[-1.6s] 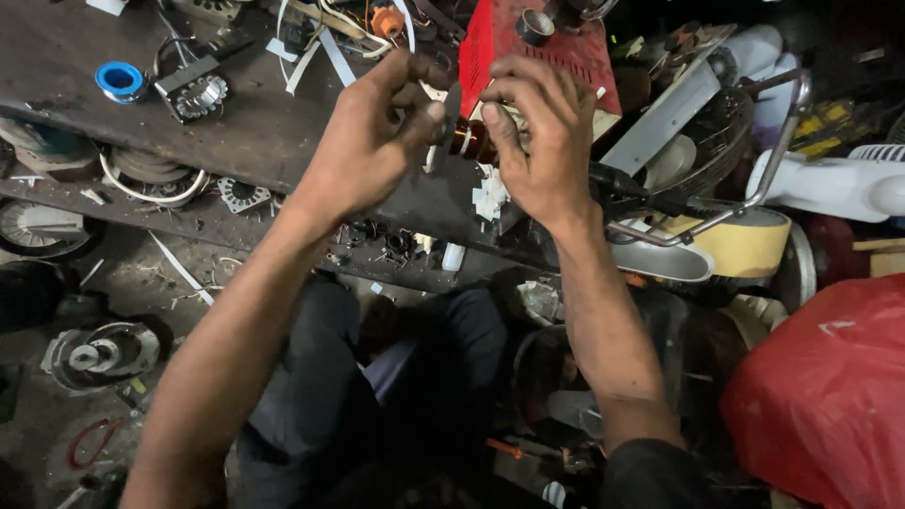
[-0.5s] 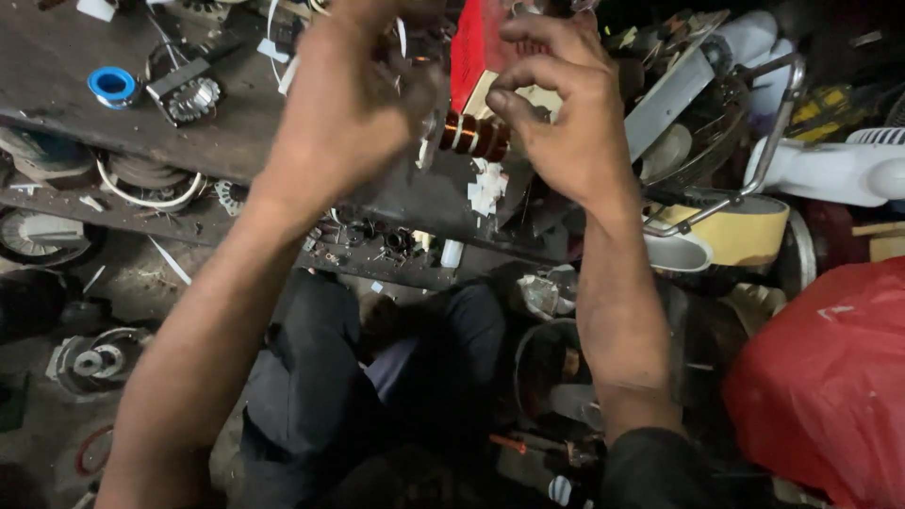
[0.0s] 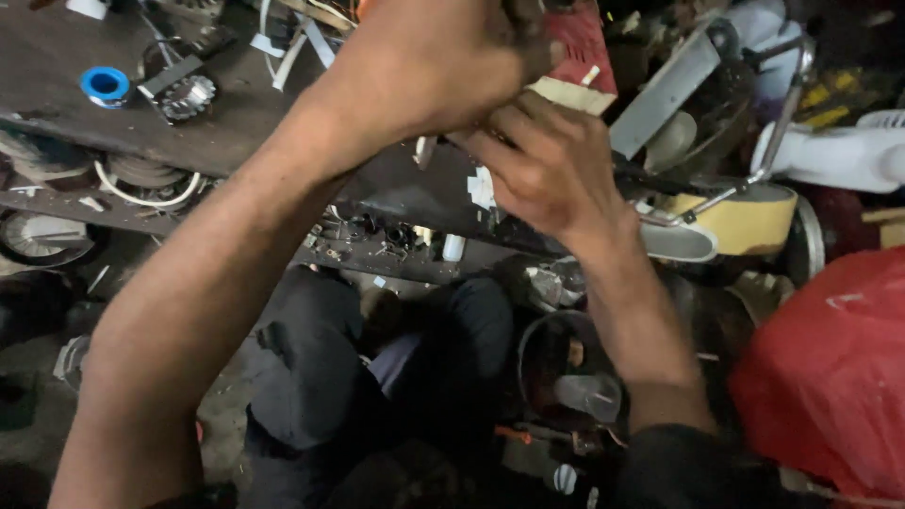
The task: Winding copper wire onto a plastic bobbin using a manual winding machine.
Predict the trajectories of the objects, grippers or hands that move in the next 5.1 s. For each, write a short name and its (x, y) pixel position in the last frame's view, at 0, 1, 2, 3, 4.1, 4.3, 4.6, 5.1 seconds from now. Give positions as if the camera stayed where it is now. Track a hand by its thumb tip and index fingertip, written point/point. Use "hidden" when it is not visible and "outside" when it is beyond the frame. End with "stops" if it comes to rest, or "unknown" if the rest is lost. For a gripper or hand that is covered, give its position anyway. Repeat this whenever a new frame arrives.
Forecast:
white bobbin wound with copper wire: (468, 136) (478, 137) (472, 132) (496, 140) stops
left hand: (531, 52)/(520, 60) (438, 134)/(441, 124) (458, 131)/(453, 113) (337, 140)/(299, 81) (369, 142)/(357, 101) (350, 117)/(310, 68) (351, 104)/(351, 81) (492, 169)/(517, 106)
right hand: (489, 133)/(453, 123) (504, 124)/(504, 117) (487, 124)/(492, 116) (843, 289)/(850, 263) (604, 241)/(619, 236) (549, 181)/(575, 186) (528, 176)/(563, 152) (588, 204)/(623, 176)

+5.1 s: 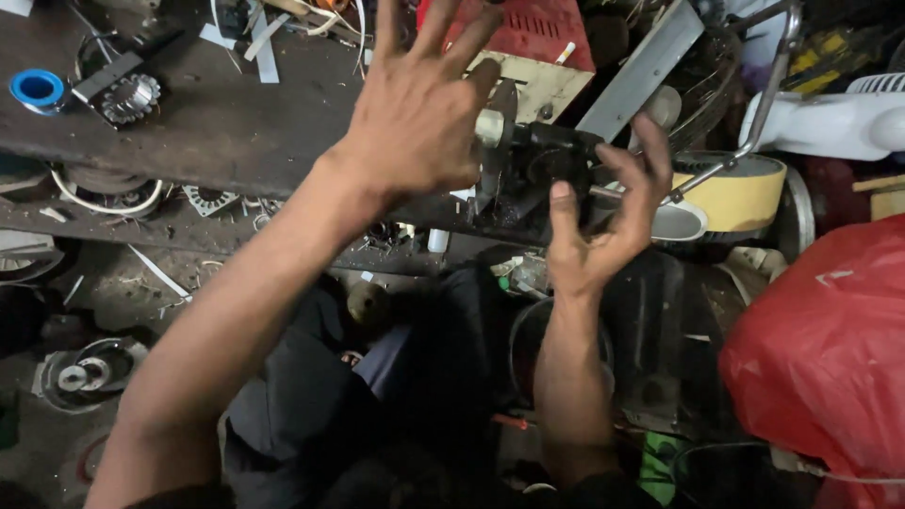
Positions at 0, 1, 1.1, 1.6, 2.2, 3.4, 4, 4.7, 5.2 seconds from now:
white bobbin wound with copper wire: (482, 126) (482, 126) (482, 126) (482, 126) (482, 126) (466, 122) (428, 140) stops
gray metal disc with white tape: (391, 113) (391, 113) (391, 113) (391, 113) (391, 113) (414, 110) (391, 125) stops
black winding machine crank handle: (641, 167) (641, 167) (641, 167) (571, 149) (620, 155) (577, 212) (572, 220) stops
small metal nut: (381, 108) (381, 108) (381, 108) (369, 106) (356, 102) hidden hidden (362, 113) (374, 180)
left hand: (458, 150)/(480, 79) (293, 61)/(290, 39) (115, 57)/(177, 3) (232, 134)/(253, 125) (356, 88)/(358, 82) (312, 94)/(345, 97) (302, 109)/(353, 98) (361, 123)/(360, 81) (380, 204)/(373, 173)
right hand: (556, 184)/(592, 151) (489, 140)/(547, 104) (514, 161)/(546, 121) (571, 129)/(571, 142) (624, 137)/(612, 140) (568, 213)/(573, 212) (571, 201)/(557, 195) (569, 199)/(553, 188) (570, 202)/(559, 187)

